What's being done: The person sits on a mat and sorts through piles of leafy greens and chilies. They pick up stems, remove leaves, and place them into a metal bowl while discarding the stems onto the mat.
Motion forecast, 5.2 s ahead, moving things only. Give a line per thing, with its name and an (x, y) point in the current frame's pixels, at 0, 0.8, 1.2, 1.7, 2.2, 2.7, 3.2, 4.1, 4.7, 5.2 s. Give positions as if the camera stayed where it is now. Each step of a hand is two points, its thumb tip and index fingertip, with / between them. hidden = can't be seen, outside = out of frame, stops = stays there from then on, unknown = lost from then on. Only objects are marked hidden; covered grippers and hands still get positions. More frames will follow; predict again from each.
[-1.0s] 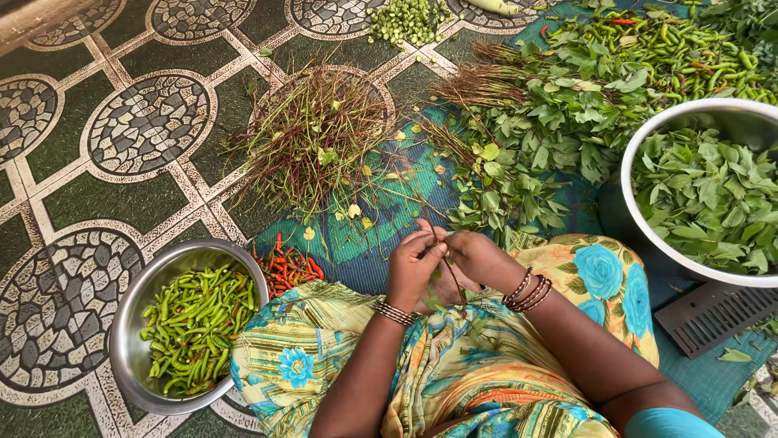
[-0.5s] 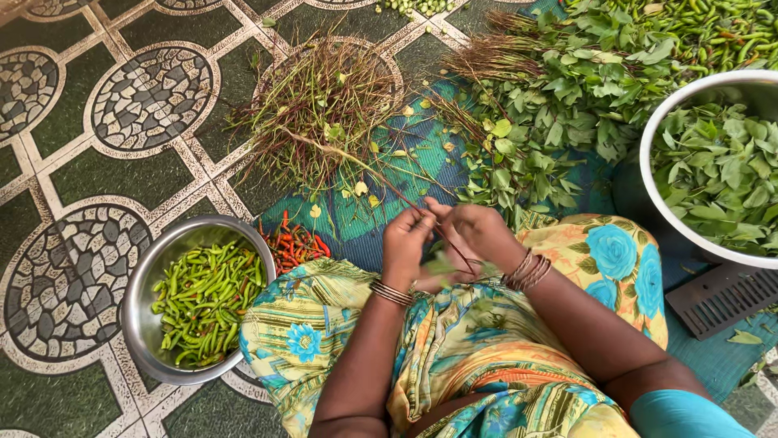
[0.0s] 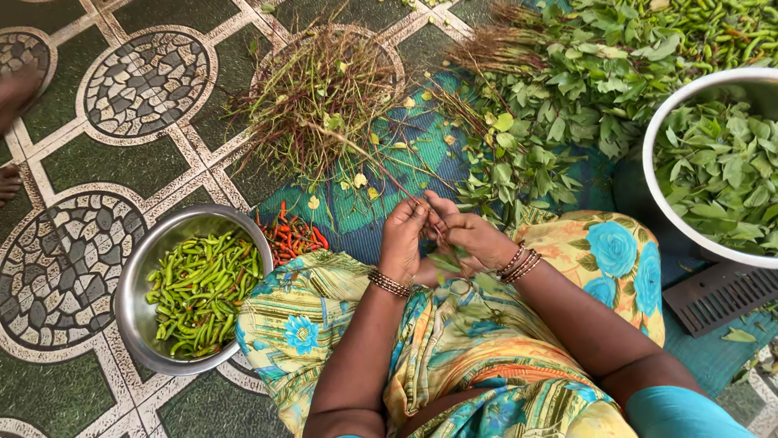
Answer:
long reddish stem: (388, 178) (374, 177) (338, 164) (348, 150) (369, 154) (373, 134) (339, 155) hidden hidden hidden
small handful of green leaves: (450, 259) (443, 274) (409, 245) (433, 238) (447, 272) (462, 250) (466, 254) (532, 204) hidden hidden
left hand: (424, 203)/(431, 207) (400, 199)/(405, 202) (349, 186)/(353, 191) (346, 159)/(354, 173) (358, 151)/(366, 163) (377, 137)/(388, 149) (334, 155)/(347, 160) (197, 214)/(214, 196) (362, 140)/(357, 135) (426, 197)/(424, 194)
right hand: (447, 236)/(440, 240) (438, 266)/(437, 268) (434, 262)/(437, 261) (451, 211)/(441, 210) (445, 254)/(441, 259) (453, 228)/(443, 229) (451, 229)/(437, 235) (573, 190)/(556, 184) (534, 170)/(530, 162) (488, 175)/(491, 175)

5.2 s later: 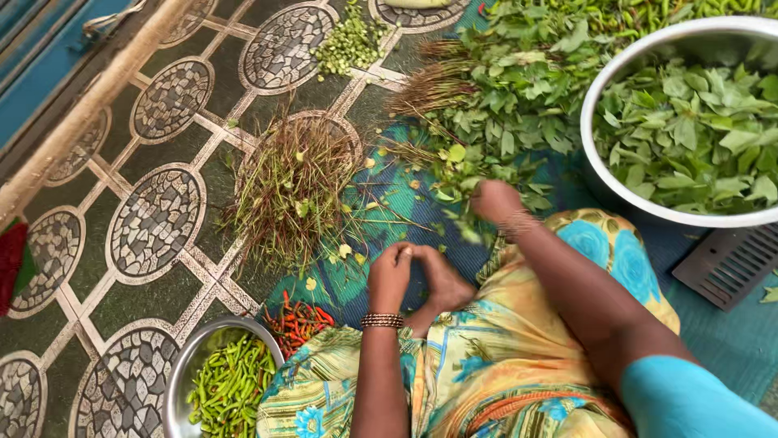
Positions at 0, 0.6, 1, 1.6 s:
leafy green sprig: (468, 219) (460, 233) (438, 244) (419, 251)
left hand: (409, 248)/(409, 245) (404, 248)/(405, 240) (399, 244)/(386, 234) (379, 245)/(380, 242)
right hand: (472, 200)/(477, 198) (466, 236)/(464, 231) (457, 244)/(447, 237) (461, 268)/(450, 244)

